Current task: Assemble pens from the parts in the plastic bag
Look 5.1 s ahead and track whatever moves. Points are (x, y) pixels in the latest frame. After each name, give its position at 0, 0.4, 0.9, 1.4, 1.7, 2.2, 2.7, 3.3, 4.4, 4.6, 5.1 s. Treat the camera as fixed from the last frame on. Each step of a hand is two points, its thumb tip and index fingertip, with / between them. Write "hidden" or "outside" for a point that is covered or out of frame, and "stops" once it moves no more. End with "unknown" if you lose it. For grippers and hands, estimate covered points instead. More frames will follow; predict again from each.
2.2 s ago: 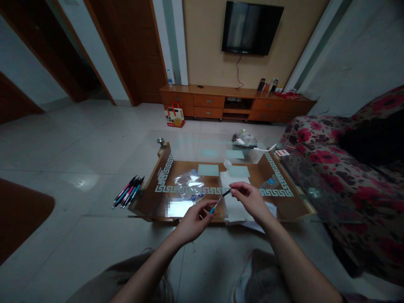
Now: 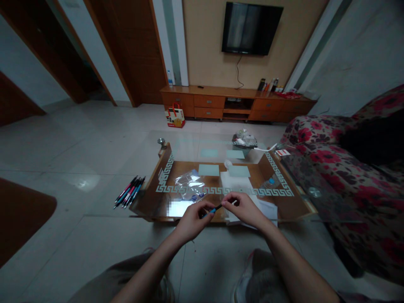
blue and black pen: (213, 210) (213, 212) (212, 212) (212, 213) (213, 210) (213, 211) (214, 212) (216, 207) (216, 202) (218, 205) (211, 195)
left hand: (214, 213)/(216, 209) (215, 215)/(216, 211) (214, 214)/(216, 212) (215, 213)/(217, 211) (214, 212)/(217, 210) (215, 213)/(218, 211) (215, 214)/(218, 212) (214, 210)/(216, 210) (213, 208)/(215, 205) (216, 211)/(217, 211) (210, 205)/(209, 204)
right hand: (223, 202)/(223, 204) (222, 203)/(225, 209) (223, 201)/(223, 211) (223, 202)/(225, 210) (222, 205)/(222, 205) (222, 208)/(223, 208) (221, 209)/(222, 209) (225, 197)/(226, 204) (228, 194)/(225, 194) (228, 194)/(227, 197) (249, 187)/(246, 187)

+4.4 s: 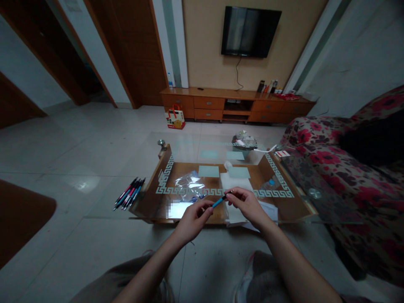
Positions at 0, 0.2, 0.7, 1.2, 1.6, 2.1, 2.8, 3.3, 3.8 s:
blue and black pen: (217, 204) (218, 207) (211, 197) (211, 197) (211, 198) (213, 198) (215, 201) stops
small black pen cone: (243, 197) (243, 197) (243, 197) (243, 197) (242, 198) (240, 191) (233, 189) (231, 192) (227, 197)
right hand: (229, 196)/(226, 195) (228, 195)/(227, 198) (249, 189)/(247, 188) (244, 202)/(240, 196) (243, 204)/(240, 196) (242, 193)/(241, 190) (237, 188)/(237, 186) (234, 193)/(234, 189) (231, 199)/(229, 194)

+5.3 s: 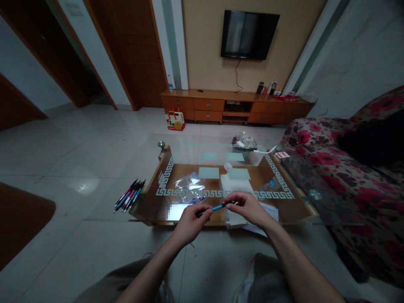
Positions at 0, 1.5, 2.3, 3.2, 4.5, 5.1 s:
tiny pen tip: hidden (238, 201) (231, 196) (229, 197) hidden hidden
left hand: (212, 211)/(214, 214) (209, 206)/(209, 210) stops
right hand: (227, 206)/(225, 202) (242, 211)/(236, 202) (233, 199)/(232, 197) (231, 198)/(229, 195) (231, 196)/(228, 197) (234, 193)/(229, 198)

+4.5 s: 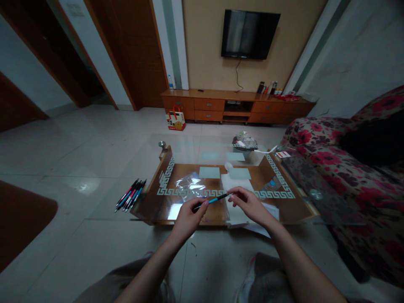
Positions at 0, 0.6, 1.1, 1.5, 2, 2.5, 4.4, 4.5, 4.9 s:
blue and black pen: (213, 200) (215, 203) (217, 206) (217, 206) (212, 198) (207, 191) (257, 188) (258, 187) (261, 193)
blue and black pen: hidden hidden hidden hidden hidden hidden hidden (142, 191) (153, 191)
left hand: (208, 204)/(210, 207) (210, 205)/(212, 209) (214, 209)/(215, 211) (213, 210)/(215, 209) (205, 198)/(205, 206) (195, 193)/(196, 204) unknown
right hand: (232, 196)/(229, 196) (234, 192)/(230, 197) (232, 195)/(232, 205) (231, 197)/(231, 209) (228, 200)/(229, 202) (225, 205)/(224, 203) (258, 189)/(258, 189) (255, 189)/(256, 189) (246, 194)/(244, 194)

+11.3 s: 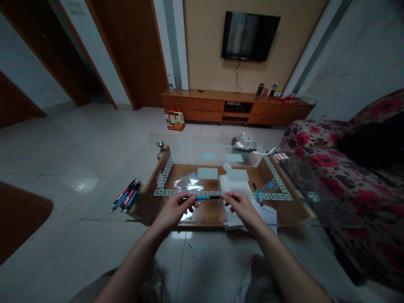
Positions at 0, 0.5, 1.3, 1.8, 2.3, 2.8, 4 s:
blue and black pen: (203, 198) (201, 196) (200, 196) (200, 196) (207, 204) stops
left hand: (196, 197)/(198, 200) (194, 195)/(195, 200) (192, 196)/(195, 198) (193, 196)/(195, 200) (200, 204)/(202, 204) stops
right hand: (226, 196)/(224, 199) (231, 192)/(230, 193) (223, 202)/(222, 202) (224, 202)/(222, 201) (227, 192)/(222, 206) (220, 197)/(218, 215) (219, 201)/(217, 215)

